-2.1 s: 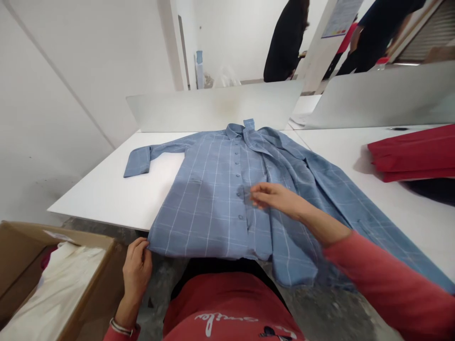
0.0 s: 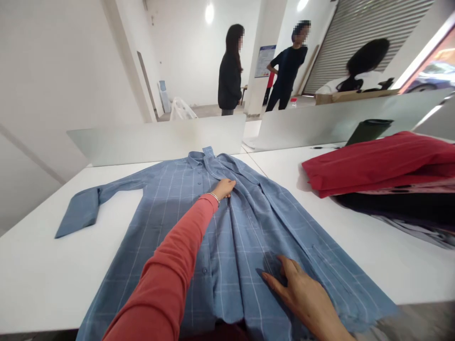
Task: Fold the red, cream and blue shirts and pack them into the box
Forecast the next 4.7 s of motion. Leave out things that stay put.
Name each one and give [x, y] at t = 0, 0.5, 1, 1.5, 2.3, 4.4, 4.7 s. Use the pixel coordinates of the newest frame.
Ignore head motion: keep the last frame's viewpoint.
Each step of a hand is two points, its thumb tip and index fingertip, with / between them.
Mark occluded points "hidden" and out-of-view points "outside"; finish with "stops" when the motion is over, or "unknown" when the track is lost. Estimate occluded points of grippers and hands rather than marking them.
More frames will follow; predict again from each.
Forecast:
blue checked shirt: [220, 232] [218, 232] [216, 234] [211, 232] [210, 229] [209, 232] [207, 224]
left hand: [237, 181]/[235, 185] [234, 175]/[233, 181] [228, 172]/[227, 171] [208, 182]/[210, 176] [205, 192]/[208, 185] [209, 197]/[206, 193] [207, 194]/[209, 194]
right hand: [266, 270]/[275, 259] [273, 258]/[275, 269] [265, 261]/[265, 266] [228, 296]/[214, 281] outside/[209, 333] unknown

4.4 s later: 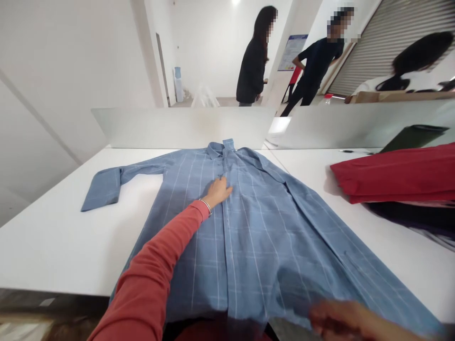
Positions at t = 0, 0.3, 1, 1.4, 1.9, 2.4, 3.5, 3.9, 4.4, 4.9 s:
blue checked shirt: [229, 223] [228, 215] [226, 200] [225, 199] [226, 199] [226, 198] [226, 203] [227, 203] [227, 205] [226, 209]
left hand: [231, 188]/[227, 184] [229, 185]/[230, 185] [219, 156]/[220, 158] [219, 152]/[219, 154] [218, 154]/[220, 154] [218, 155]/[223, 153] [217, 164]/[224, 160] [217, 166]/[225, 162] stops

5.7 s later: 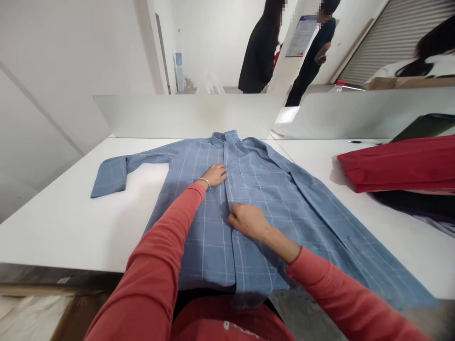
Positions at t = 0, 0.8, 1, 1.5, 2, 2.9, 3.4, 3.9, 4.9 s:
blue checked shirt: [232, 204] [236, 206] [238, 208] [242, 211] [245, 202] [243, 200] [239, 203] [232, 204] [242, 205]
left hand: [226, 175]/[227, 174] [241, 225]/[241, 212] [239, 228]/[241, 214] [266, 248]/[273, 228] [290, 262]/[299, 238] [274, 255]/[273, 232] [272, 262]/[274, 234] [273, 266]/[277, 242] [342, 265]/[334, 245]
right hand: [233, 214]/[233, 217] [256, 287]/[253, 284] [256, 285]/[255, 294] [372, 266]/[360, 258] unknown

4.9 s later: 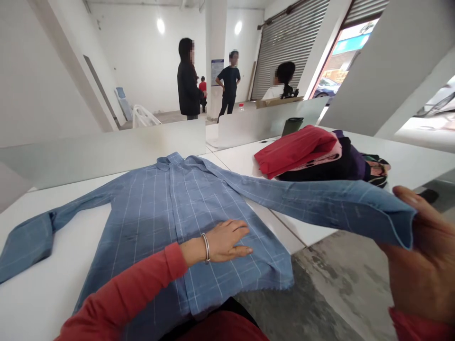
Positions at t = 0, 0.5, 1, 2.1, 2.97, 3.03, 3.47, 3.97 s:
blue checked shirt: [180, 228] [180, 228] [190, 217] [174, 208] [177, 199] [179, 206] [179, 204] [179, 208]
left hand: [253, 251]/[252, 235] [234, 170]/[243, 176] unknown

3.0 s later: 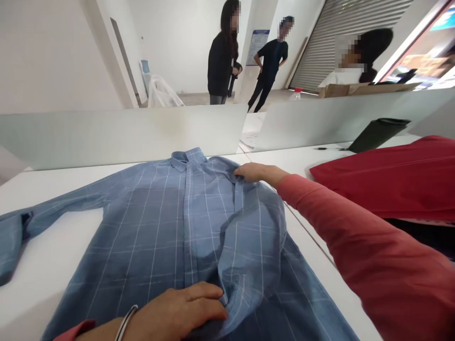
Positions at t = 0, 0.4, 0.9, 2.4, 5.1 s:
blue checked shirt: [192, 242] [193, 241] [190, 232] [193, 244] [188, 250]
left hand: outside/[241, 328] [140, 248]/[175, 237] [131, 191]/[139, 177] [132, 201]/[129, 194] outside
right hand: [246, 178]/[237, 180] [257, 158]/[249, 159] [253, 164]/[247, 162] [257, 207]/[260, 202] [261, 201]/[257, 203]

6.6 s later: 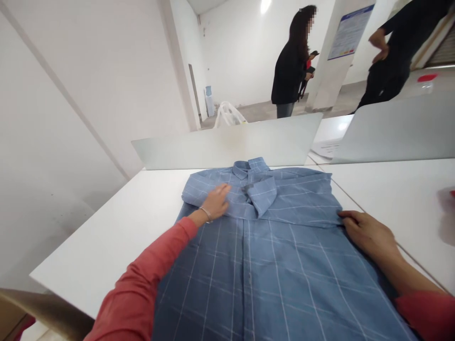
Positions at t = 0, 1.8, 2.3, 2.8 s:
left hand: [225, 203]/[231, 187] [178, 200]/[181, 199] [190, 198]/[194, 198] [200, 204]/[201, 202]

